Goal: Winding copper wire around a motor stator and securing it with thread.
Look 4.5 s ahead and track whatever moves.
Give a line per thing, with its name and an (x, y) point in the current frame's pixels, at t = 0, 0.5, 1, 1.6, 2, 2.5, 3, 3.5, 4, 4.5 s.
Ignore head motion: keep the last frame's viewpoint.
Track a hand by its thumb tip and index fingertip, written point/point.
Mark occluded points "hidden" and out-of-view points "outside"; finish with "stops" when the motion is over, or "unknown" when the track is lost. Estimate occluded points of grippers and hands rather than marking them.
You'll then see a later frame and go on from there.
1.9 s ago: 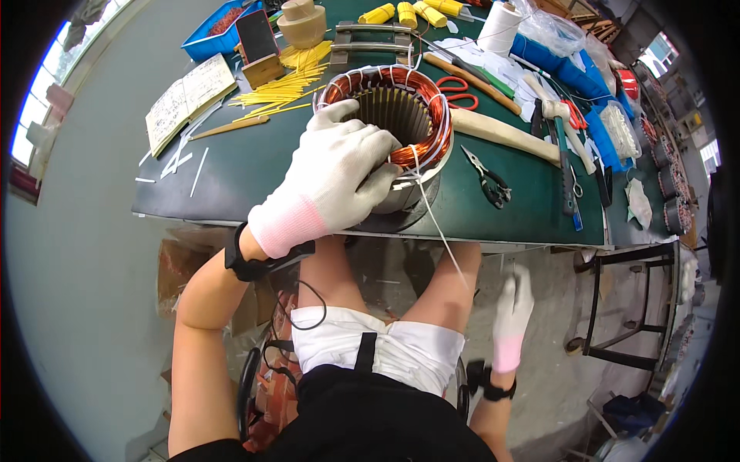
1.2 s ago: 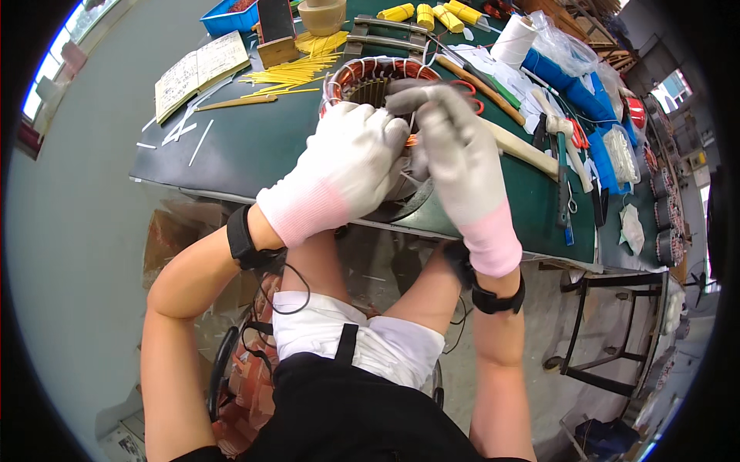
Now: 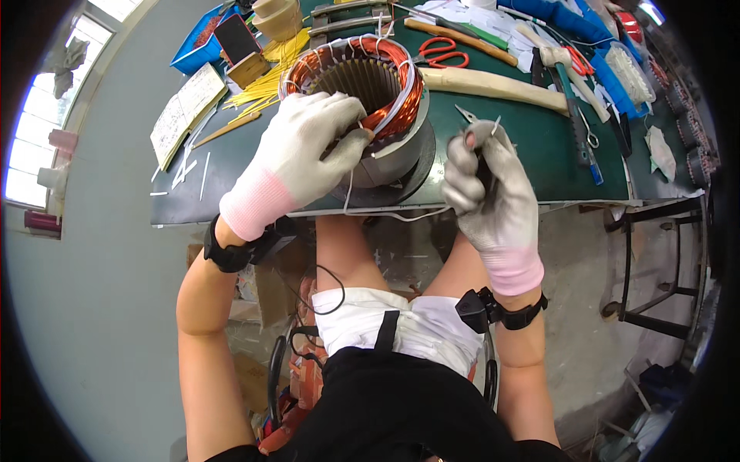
white binding thread: (387, 214) (383, 206) (375, 205) (394, 172) (477, 211) (385, 200) (379, 190) (376, 191) (373, 198) (372, 198)
thin metal lacing needle: (496, 125) (373, 128) (369, 125) (543, 223) (586, 258) (525, 225) (486, 228) (438, 232) stops
left hand: (354, 139)/(349, 128) (362, 139)/(379, 105) (365, 130)/(376, 94) (393, 245)/(393, 226) (405, 213)/(415, 204) (443, 237)/(457, 228) (428, 234)/(433, 223) (397, 243)/(412, 232) (410, 252)/(423, 230) (410, 252)/(421, 231)
right hand: (510, 151)/(492, 150) (498, 95)/(474, 78) (428, 220)/(417, 212) (431, 198)/(415, 200) (583, 262)/(579, 257) (509, 245)/(501, 244) (443, 245)/(440, 204) (436, 240)/(435, 230) (431, 241)/(433, 231) (430, 240)/(432, 227)

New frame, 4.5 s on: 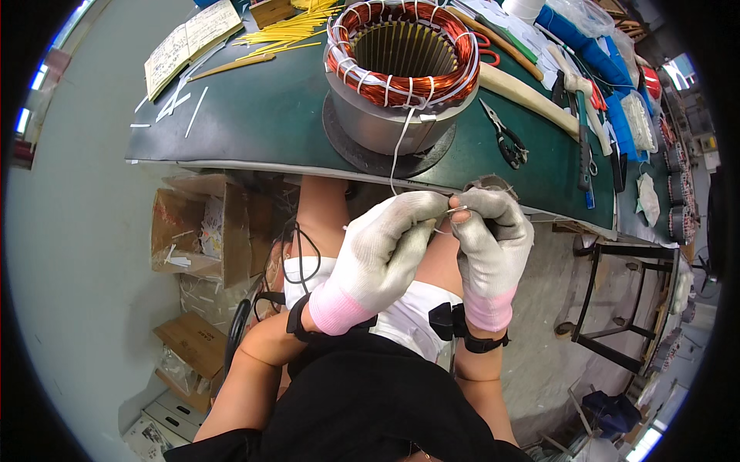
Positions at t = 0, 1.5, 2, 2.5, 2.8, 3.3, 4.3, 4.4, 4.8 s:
motor stator with copper windings: (400, 73) (400, 73) (400, 73) (409, 69) (407, 63) (410, 68) (398, 67) (398, 63) (420, 64)
white binding thread: (394, 159) (446, 207) (444, 240) (524, 137) (509, 113) (424, 146) (457, 133) (461, 131) (478, 125)
thin metal lacing needle: (457, 209) hidden hidden hidden hidden (466, 176) hidden hidden hidden
left hand: (423, 225)/(440, 205) (404, 223)/(420, 210) (379, 116)/(419, 62) (404, 116)/(418, 84) (409, 107)/(408, 88) (393, 113)/(403, 86) (455, 114)/(426, 101) (451, 106)/(422, 96) (403, 127)/(422, 54)
right hand: (448, 216)/(452, 204) (524, 204)/(532, 186) (615, 244)/(608, 251) (624, 208)/(620, 196) (629, 149)/(625, 136) (459, 201)/(473, 217) (420, 299)/(410, 285) (425, 285)/(417, 274) (526, 123)/(522, 110)

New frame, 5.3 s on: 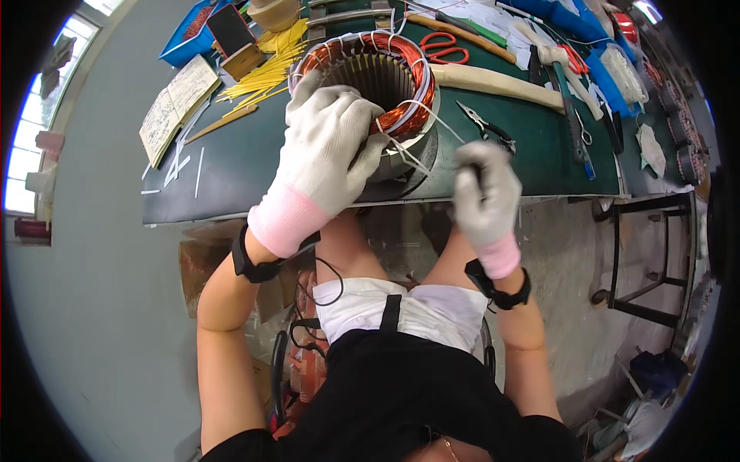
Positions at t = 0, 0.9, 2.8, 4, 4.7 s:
white binding thread: (430, 113) (452, 180) (464, 181) hidden (411, 172)
left hand: (374, 140)/(376, 116) (375, 142)/(374, 118) (370, 127)/(368, 114) (387, 163)/(397, 114) (375, 141)/(381, 114)
right hand: (467, 168)/(459, 156) (493, 235)/(490, 231) (566, 212)/(553, 181) (425, 183)/(466, 114) (448, 152)/(438, 131)

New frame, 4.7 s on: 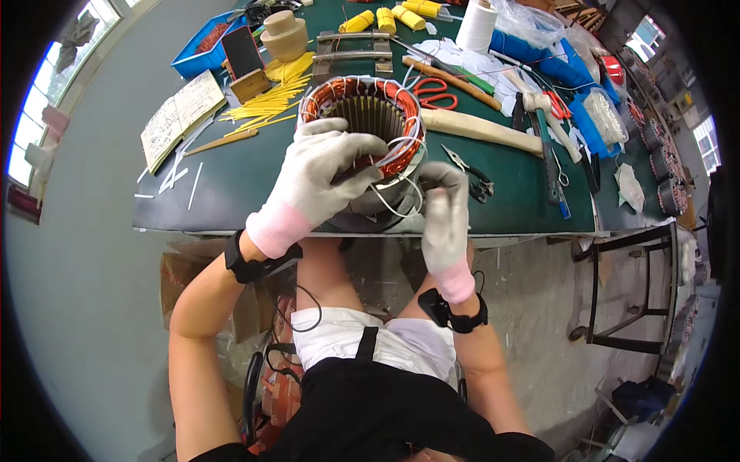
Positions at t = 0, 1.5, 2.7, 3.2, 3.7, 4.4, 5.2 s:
white binding thread: (399, 206) (401, 193) (432, 212) (427, 219) (423, 226) (419, 140) (418, 209)
left hand: (369, 175)/(377, 151) (387, 173)/(376, 144) (362, 184)/(374, 159) (388, 216)/(391, 171) (372, 176)/(374, 77) (354, 175)/(364, 141) (358, 180)/(373, 156)
right hand: (433, 189)/(426, 170) (412, 161)/(401, 157) (498, 213)/(499, 188) (420, 209)/(484, 168) (395, 87)/(375, 65) (392, 186)/(388, 175) (476, 207)/(457, 214)

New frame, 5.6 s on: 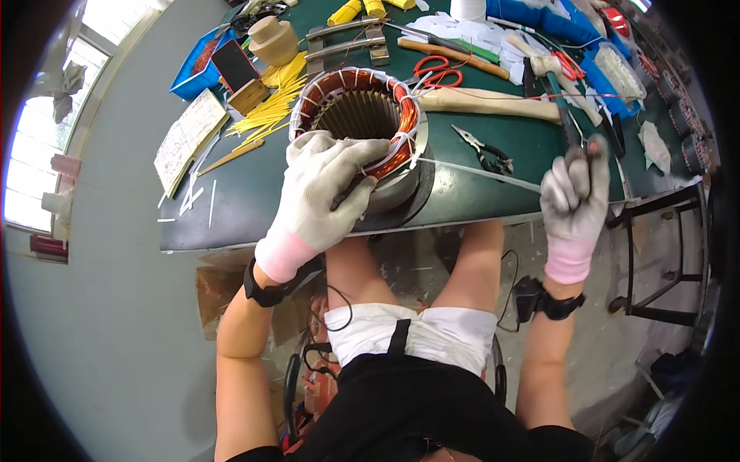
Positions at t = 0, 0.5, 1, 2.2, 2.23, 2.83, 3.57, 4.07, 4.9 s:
white binding thread: (483, 173) (401, 189) (401, 189) (406, 173) (404, 173) (379, 175) (397, 191) (404, 200) (421, 169)
white-headed mallet with green handle: (561, 102) (558, 93) (608, 160) (556, 160) stops
left hand: (364, 181)/(384, 149) (355, 189)/(372, 154) (372, 180)/(390, 146) (374, 180)/(394, 153) (376, 180)/(396, 153) (377, 184)/(391, 159) (390, 180)/(382, 157) (389, 186)/(384, 155) (405, 148)/(386, 143)
right hand: (609, 158)/(597, 146) (557, 129)/(566, 113) (598, 197)/(595, 181) (443, 139)/(448, 134) (439, 141)/(445, 138) (410, 113)/(401, 122) (431, 185)/(414, 193) (430, 192)/(411, 200) (420, 186)/(433, 167)

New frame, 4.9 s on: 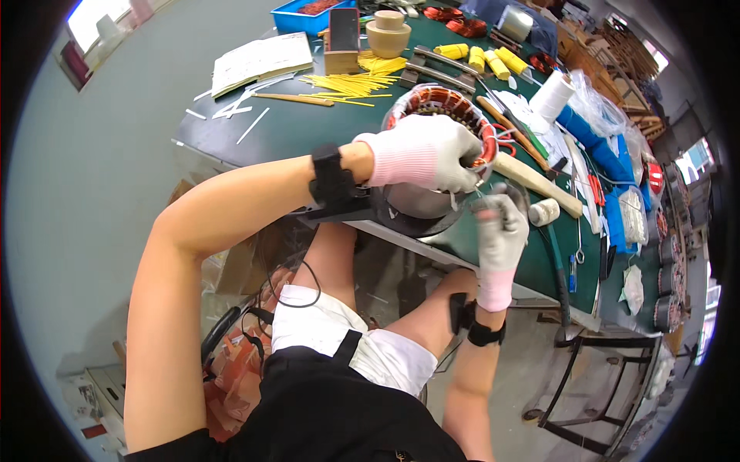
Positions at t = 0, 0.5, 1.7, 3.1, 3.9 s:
white binding thread: (476, 193) (482, 237) (450, 202) (450, 202) (454, 226)
small blue thread snips: (572, 275) (572, 275) (572, 275) (579, 263) (468, 204)
left hand: (464, 175)/(449, 164) (463, 183)/(454, 169) (432, 182)/(442, 163) (444, 205)/(453, 199) (463, 273)/(464, 267)
right hand: (463, 207)/(474, 202) (487, 282)/(489, 281) (493, 241)/(508, 231) (572, 274)/(578, 264) (458, 210)/(489, 198)

